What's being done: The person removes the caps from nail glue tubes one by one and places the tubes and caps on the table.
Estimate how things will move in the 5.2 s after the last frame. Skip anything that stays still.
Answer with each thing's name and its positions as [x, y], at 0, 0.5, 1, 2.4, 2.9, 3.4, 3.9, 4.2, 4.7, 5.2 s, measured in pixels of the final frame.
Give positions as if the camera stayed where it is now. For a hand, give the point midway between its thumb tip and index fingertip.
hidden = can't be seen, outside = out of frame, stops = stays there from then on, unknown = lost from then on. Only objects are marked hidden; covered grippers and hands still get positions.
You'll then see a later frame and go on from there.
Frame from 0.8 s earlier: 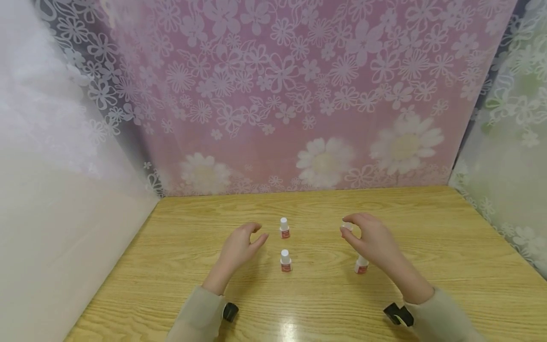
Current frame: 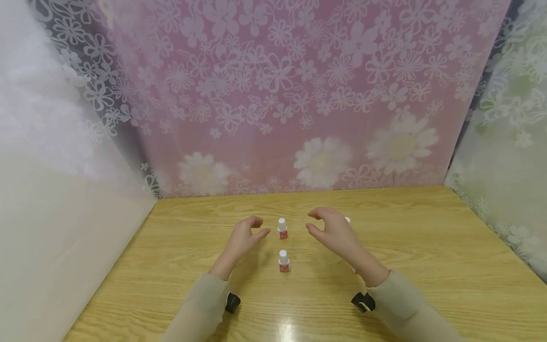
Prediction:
left hand: [273, 225] [279, 223] [287, 226] [291, 231] stops
right hand: [311, 220] [299, 214] [293, 215] [286, 223] stops

